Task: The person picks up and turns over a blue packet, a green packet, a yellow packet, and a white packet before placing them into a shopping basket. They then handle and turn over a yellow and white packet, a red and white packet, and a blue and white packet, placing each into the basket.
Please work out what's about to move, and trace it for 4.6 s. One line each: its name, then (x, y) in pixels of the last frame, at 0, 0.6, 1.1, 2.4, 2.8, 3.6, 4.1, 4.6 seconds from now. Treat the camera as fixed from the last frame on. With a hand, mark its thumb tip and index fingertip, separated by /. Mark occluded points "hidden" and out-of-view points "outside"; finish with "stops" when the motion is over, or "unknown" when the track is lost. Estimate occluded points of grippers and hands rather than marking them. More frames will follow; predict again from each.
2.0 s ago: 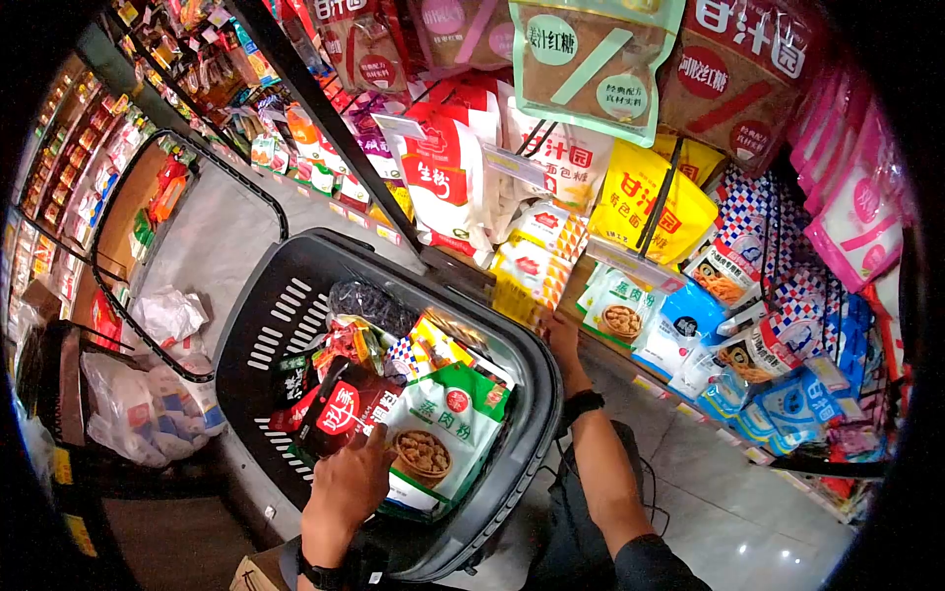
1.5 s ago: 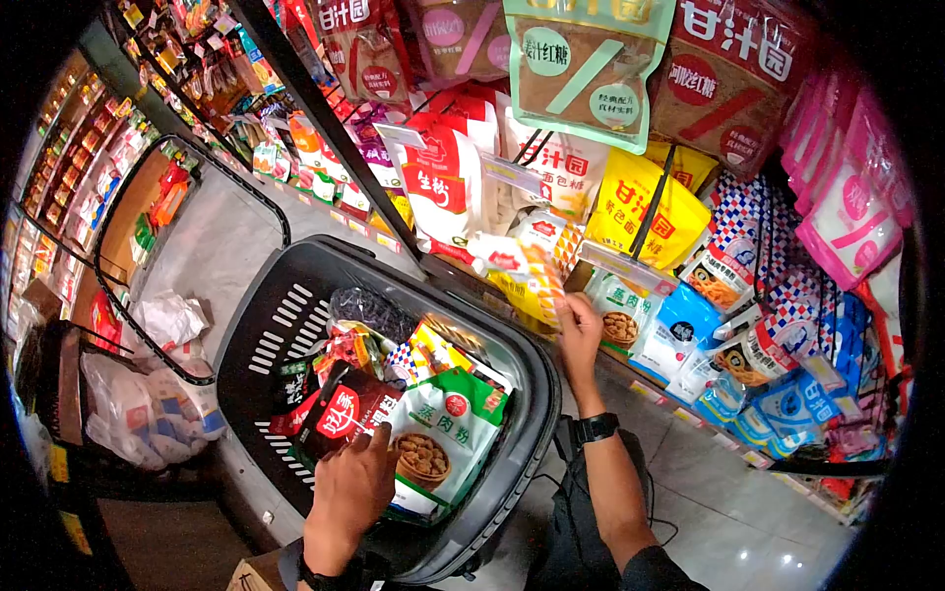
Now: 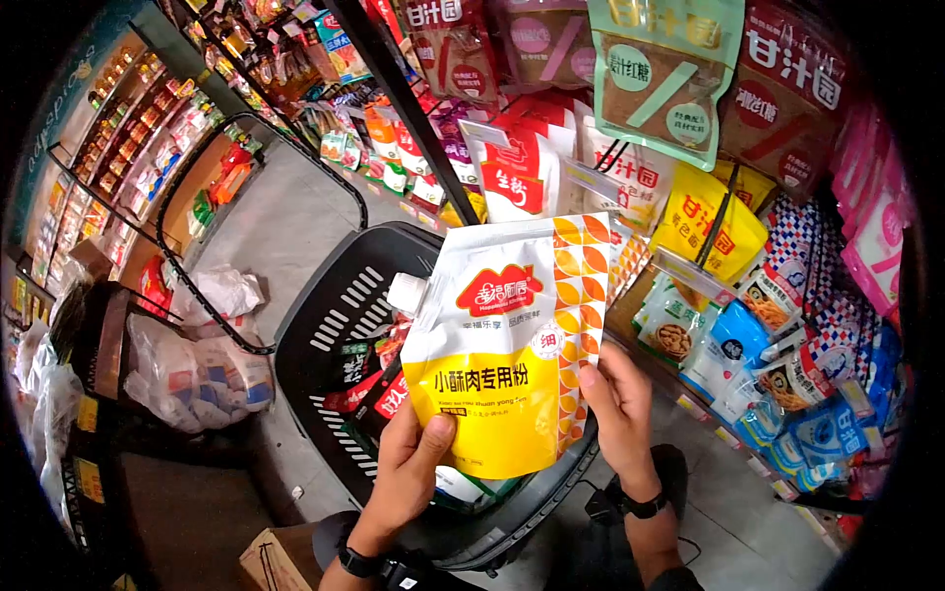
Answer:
white and yellow spouted flour pouch: (506, 347) (503, 341) (501, 339) (486, 318) (540, 326) (485, 345) (474, 340) (460, 365)
left hand: (445, 413)/(452, 383) (506, 453)/(460, 380) (507, 445)/(458, 374) (490, 439)/(461, 387) (467, 439)/(468, 421) (487, 422)/(444, 378) (472, 424)/(423, 375) (471, 444)/(425, 405)
right hand: (579, 367)/(572, 347) (550, 401)/(573, 320) (549, 396)/(576, 316) (511, 455)/(523, 352) (564, 406)/(561, 348) (513, 442)/(509, 364) (500, 434)/(496, 370) (507, 446)/(497, 376)

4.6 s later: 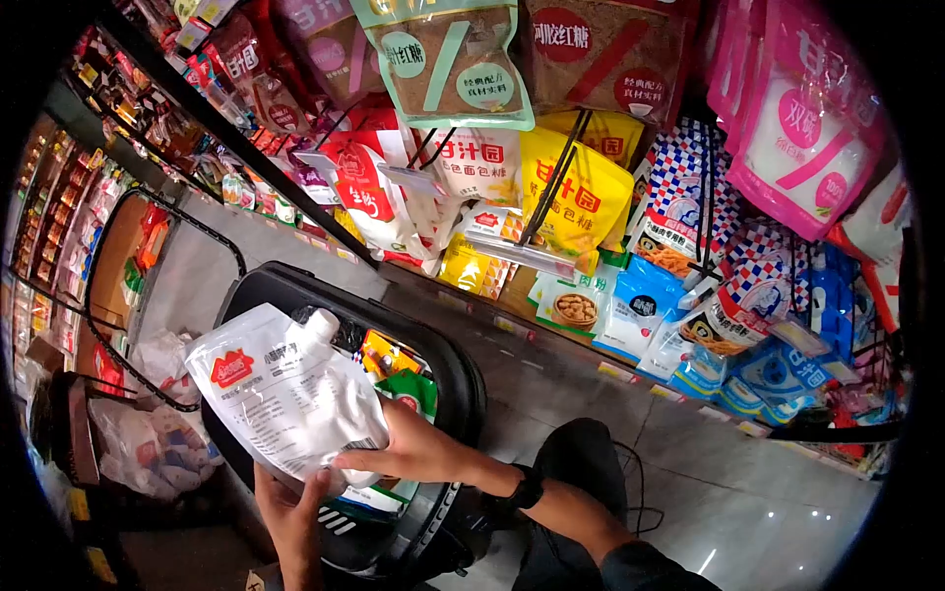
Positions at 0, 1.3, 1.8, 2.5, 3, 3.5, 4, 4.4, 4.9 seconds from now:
white and yellow spouted flour pouch: (291, 396) (284, 424) (290, 436) (237, 404) (236, 316) (236, 330) (238, 337) stops
left hand: (322, 465)/(283, 434) (315, 487)/(292, 449) (325, 499)/(301, 460) (263, 462)/(248, 419) (248, 380)/(244, 348) (240, 395)/(249, 351) unknown
right hand: (340, 465)/(332, 399) (331, 485)/(338, 396) (335, 497)/(340, 414) (269, 448)/(268, 364) (269, 363)/(283, 305) (271, 362)/(276, 324) (270, 363)/(275, 344) stops

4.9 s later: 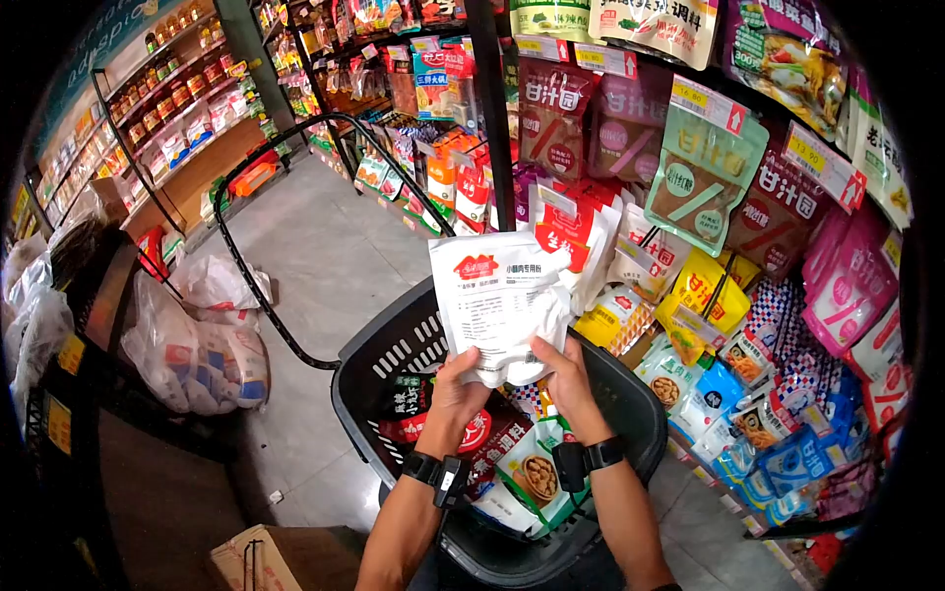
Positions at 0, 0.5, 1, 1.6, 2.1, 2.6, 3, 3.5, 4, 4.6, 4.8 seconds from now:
white and yellow spouted flour pouch: (501, 307) (501, 308) (502, 307) (499, 309) (494, 310) (492, 310) (490, 310) (493, 317) (474, 374) (467, 372) (457, 366)
left hand: (475, 347)/(487, 319) (469, 344)/(486, 318) (460, 337)/(486, 315) (449, 344)/(480, 318) (438, 340)/(473, 316) (435, 332)/(472, 313) (435, 333)/(469, 311) (467, 343)/(463, 332) (483, 398)/(460, 399) (493, 397)/(493, 382) (480, 391)/(476, 381)
right hand: (539, 336)/(528, 322) (535, 339)/(526, 322) (543, 332)/(528, 322) (541, 342)/(531, 324) (561, 327)/(534, 332) (555, 322)/(525, 321) (551, 324)/(521, 325) (542, 329)/(553, 302) (538, 343)/(544, 316) (523, 333)/(516, 322) (544, 317)/(534, 302)

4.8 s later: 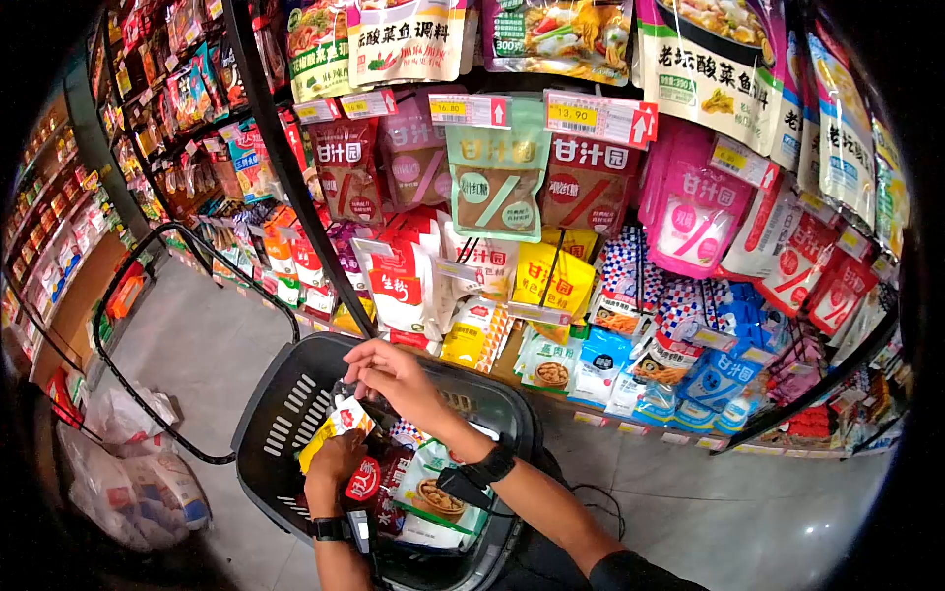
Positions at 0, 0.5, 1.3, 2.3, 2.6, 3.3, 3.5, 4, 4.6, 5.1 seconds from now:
white and yellow spouted flour pouch: (335, 428) (311, 446) (326, 445) (328, 458) (334, 455) hidden hidden hidden hidden (314, 470)
yellow breadcrumb packet: (551, 285) (551, 285) (554, 289) (524, 381) (534, 382) (348, 398) (382, 400) (367, 395) (371, 399) (395, 413)
left hand: (363, 443)/(358, 435) (362, 421)/(361, 410) (377, 424)/(377, 416) (390, 431)/(391, 424) (397, 433)/(398, 426) (330, 456)/(331, 431) (333, 406)/(361, 390) (349, 408)/(349, 390) (326, 408)/(344, 394) (333, 417)/(363, 398)
right hand: (362, 368)/(349, 358) (599, 315)/(596, 314) (575, 290)/(576, 299) (551, 368)/(554, 373) (568, 387)/(561, 376) (386, 345)/(381, 352) (415, 353)/(406, 355) (402, 370)/(390, 372) (424, 388)/(388, 365) (444, 400)/(413, 387)

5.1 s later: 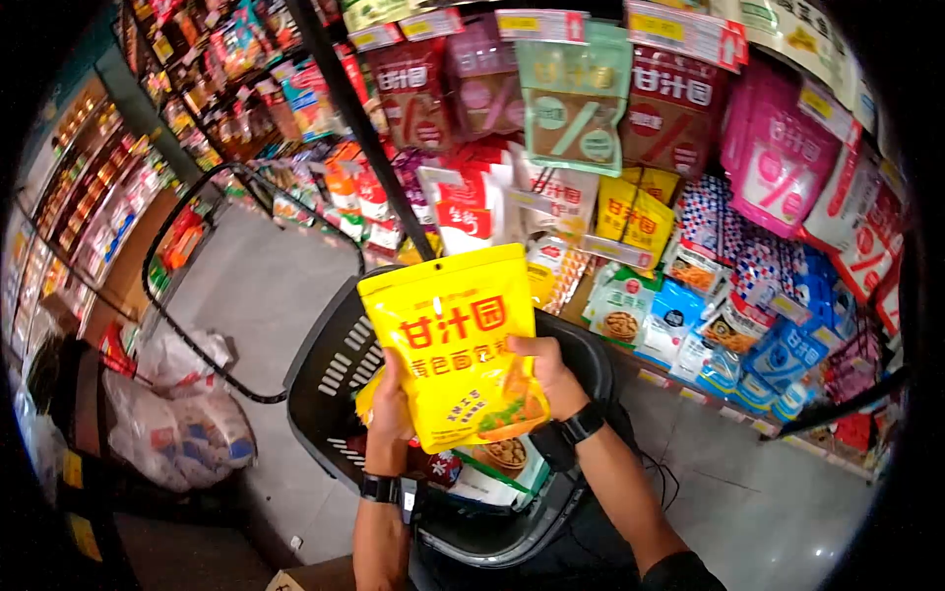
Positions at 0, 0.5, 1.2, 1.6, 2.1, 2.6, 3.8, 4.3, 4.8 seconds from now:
yellow breadcrumb packet: (455, 347) (474, 356) (421, 336) (395, 330) (446, 311) (480, 306) (440, 283) (442, 288) (442, 293)
left hand: (385, 347)/(422, 329) (397, 355)/(433, 339) (351, 345)/(386, 323) (337, 346)/(376, 318) (405, 353)/(426, 316) (404, 338)/(419, 327) (411, 342)/(429, 338) (391, 334)/(421, 328) (397, 336)/(424, 330)
right hand: (510, 335)/(477, 320) (544, 325)/(498, 316) (523, 345)/(472, 293) (498, 331)/(473, 317) (464, 372)/(455, 313) (524, 333)/(484, 312) (491, 320)/(493, 287) (492, 316)/(493, 292) (491, 317)/(494, 298)

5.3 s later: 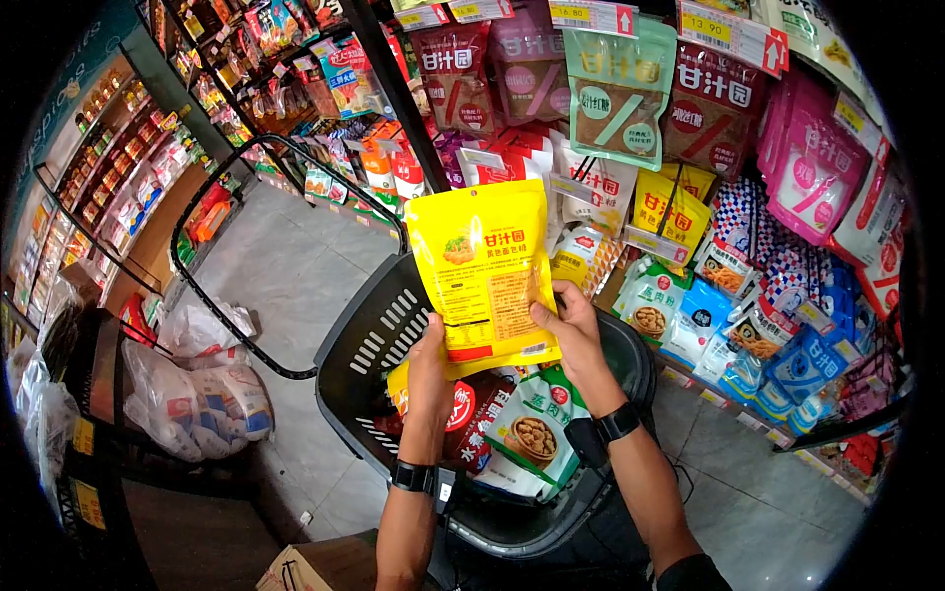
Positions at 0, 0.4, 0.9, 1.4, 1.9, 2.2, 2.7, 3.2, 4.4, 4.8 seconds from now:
yellow breadcrumb packet: (483, 275) (481, 275) (481, 277) (484, 281) (484, 290) (485, 291) (487, 273) (528, 374) (455, 334) (464, 354)
left hand: (436, 315)/(462, 311) (432, 314)/(460, 310) (432, 315)/(460, 310) (431, 313)/(459, 310) (432, 316)/(460, 313) (433, 317)/(461, 316) (452, 325)/(461, 308) (413, 323)/(429, 323) (414, 335)/(409, 318) (424, 345)/(405, 338)
right hand: (532, 301)/(538, 284) (541, 296)/(538, 286) (543, 294)/(535, 284) (544, 294)/(535, 283) (539, 296)/(530, 288) (539, 296)/(530, 288) (531, 309)/(530, 278) (541, 323)/(533, 313) (513, 327)/(507, 311) (519, 354)/(521, 326)

